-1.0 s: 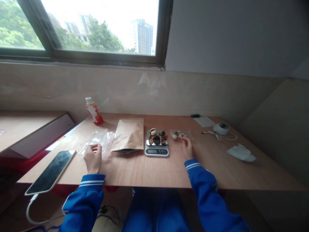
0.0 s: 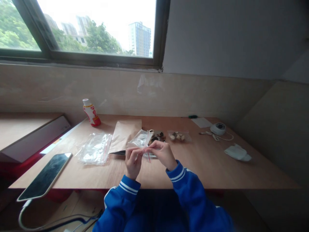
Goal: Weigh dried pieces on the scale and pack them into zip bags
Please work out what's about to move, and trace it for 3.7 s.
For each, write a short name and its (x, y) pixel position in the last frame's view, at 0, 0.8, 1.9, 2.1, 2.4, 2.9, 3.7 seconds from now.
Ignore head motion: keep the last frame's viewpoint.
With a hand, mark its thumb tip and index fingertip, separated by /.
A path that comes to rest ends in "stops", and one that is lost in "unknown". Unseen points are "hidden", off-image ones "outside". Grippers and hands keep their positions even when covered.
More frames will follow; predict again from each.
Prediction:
clear zip bag with red seal: (141, 143) (136, 145) (133, 146) stops
small brown dried peel strip: hidden (161, 135) (176, 150) (176, 149) (176, 149) (159, 132) (158, 134)
left hand: (141, 151)/(143, 152) (131, 148)/(129, 147) (129, 147)/(125, 146) stops
right hand: (144, 149)/(146, 150) (161, 133)/(161, 133) (178, 147)/(177, 148) (178, 147)/(177, 148) (178, 148)/(177, 148) (161, 130)/(159, 131) (178, 143)/(175, 143)

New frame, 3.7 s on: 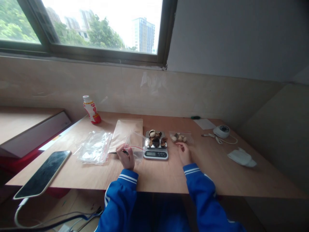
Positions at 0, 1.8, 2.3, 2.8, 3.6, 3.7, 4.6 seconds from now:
clear zip bag with red seal: (134, 147) (138, 151) (140, 150) (140, 151) (139, 152) (139, 152) (143, 152)
bunch of dark dried peels: (156, 142) (154, 144) (151, 131) hidden hidden hidden hidden
right hand: (179, 145)/(176, 145) (150, 147)/(148, 143) (154, 130)/(153, 130) (149, 129)/(144, 127) (153, 133)/(153, 126) (149, 135)/(147, 127) (147, 150)/(154, 138)

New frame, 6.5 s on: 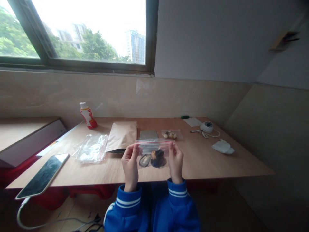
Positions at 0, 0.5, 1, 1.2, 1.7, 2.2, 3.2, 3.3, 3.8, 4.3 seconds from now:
clear zip bag with red seal: (152, 155) (151, 156) (148, 154) (147, 156) (150, 156) (151, 159) (149, 162) (150, 163) (152, 163) (152, 165)
left hand: (137, 146)/(139, 146) (135, 146)/(136, 145) (132, 148)/(133, 147) (130, 149)/(131, 150) (135, 151)/(134, 147) (136, 153)/(138, 152) (139, 157)/(139, 156) (139, 157)/(138, 156) (143, 157)/(144, 155) (146, 159)/(146, 157)
right hand: (171, 142)/(164, 145) (169, 146)/(167, 146) (167, 148)/(165, 147) (166, 149)/(164, 149) (165, 149)/(165, 147) (167, 151)/(165, 152) (162, 153)/(159, 153) (162, 154)/(160, 154) (165, 155)/(163, 151) (161, 155)/(157, 153)

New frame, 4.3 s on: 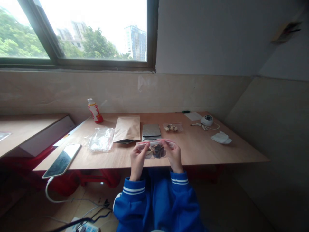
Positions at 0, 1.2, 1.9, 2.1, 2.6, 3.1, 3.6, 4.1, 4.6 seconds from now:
clear zip bag with red seal: (155, 150) (154, 151) (155, 152) (154, 150) (154, 152) (152, 152) (146, 152) (179, 137) (175, 136)
left hand: (149, 144)/(150, 143) (151, 145)/(150, 143) (154, 146)/(155, 144) (153, 145)/(154, 144) (152, 145)/(155, 145) (133, 142)/(146, 146) (127, 142)/(140, 139) (129, 144)/(138, 142) (120, 141)/(121, 134)
right hand: (162, 141)/(159, 141) (158, 143)/(156, 144) (156, 144)/(155, 145) (155, 144)/(154, 145) (159, 143)/(154, 147) (170, 139)/(155, 142) (158, 147)/(152, 146) (182, 130)/(186, 130) (170, 137)/(172, 132)

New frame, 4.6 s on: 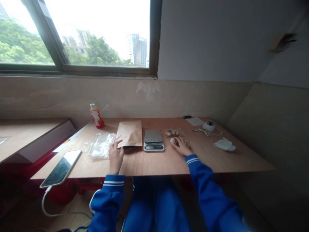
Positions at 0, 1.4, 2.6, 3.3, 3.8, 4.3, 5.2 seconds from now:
dark and reddish dried peel pieces: hidden hidden (155, 132) (149, 136) stops
left hand: (121, 148)/(122, 141) (129, 138)/(130, 136) (130, 133)/(131, 132) (127, 136)/(128, 133) (128, 136)/(129, 134) (128, 139)/(129, 137) (126, 136)/(127, 134)
right hand: (173, 143)/(174, 137) (128, 142)/(124, 139) (156, 132)/(155, 132) (148, 134)/(147, 135) (132, 148)/(129, 150) (132, 145)/(127, 145) (153, 136)/(150, 135)

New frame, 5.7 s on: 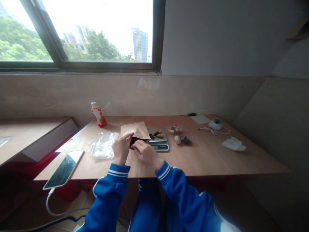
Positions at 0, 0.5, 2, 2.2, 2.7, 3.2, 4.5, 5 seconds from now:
right hand: (138, 147)/(133, 147) (135, 146)/(131, 145) (134, 150)/(130, 146) (133, 145)/(130, 141) (137, 141)/(133, 137) (140, 146)/(137, 146) (136, 147)/(133, 145) (152, 145)/(149, 141)

